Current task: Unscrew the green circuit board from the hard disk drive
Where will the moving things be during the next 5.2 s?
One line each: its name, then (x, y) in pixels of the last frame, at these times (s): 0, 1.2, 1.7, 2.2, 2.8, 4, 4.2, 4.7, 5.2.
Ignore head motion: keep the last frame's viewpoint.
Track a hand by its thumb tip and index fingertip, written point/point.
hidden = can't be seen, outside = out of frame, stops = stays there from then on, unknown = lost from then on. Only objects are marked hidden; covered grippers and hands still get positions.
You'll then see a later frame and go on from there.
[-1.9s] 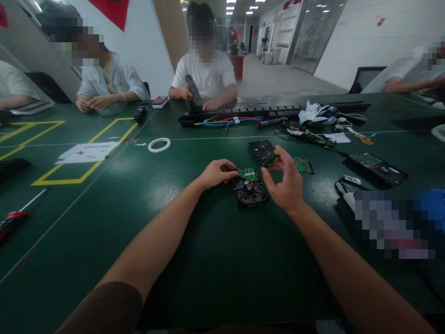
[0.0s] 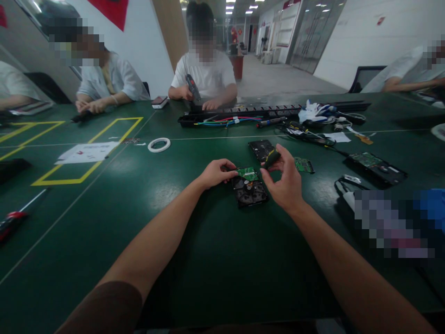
right hand: (265, 170)/(277, 145) (262, 171)/(275, 145) (263, 171)/(275, 145) (263, 172)/(274, 146) (262, 172)/(268, 147) (263, 173)/(271, 146) (262, 172)/(271, 146) (263, 172)/(273, 146) (262, 172)/(269, 146)

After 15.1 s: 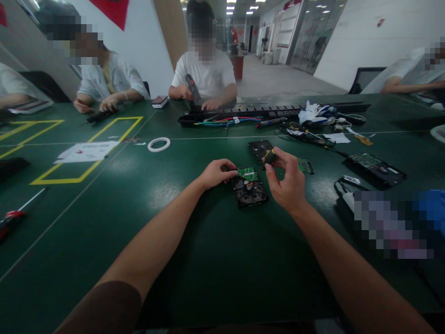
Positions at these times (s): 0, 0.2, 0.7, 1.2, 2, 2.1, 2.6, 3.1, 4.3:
right hand: (269, 168)/(274, 147) (267, 169)/(271, 150) (266, 169)/(272, 150) (267, 169)/(273, 150) (271, 167)/(272, 151) (271, 166)/(271, 150) (273, 160)/(268, 150) (270, 157)/(266, 150) (273, 167)/(277, 151)

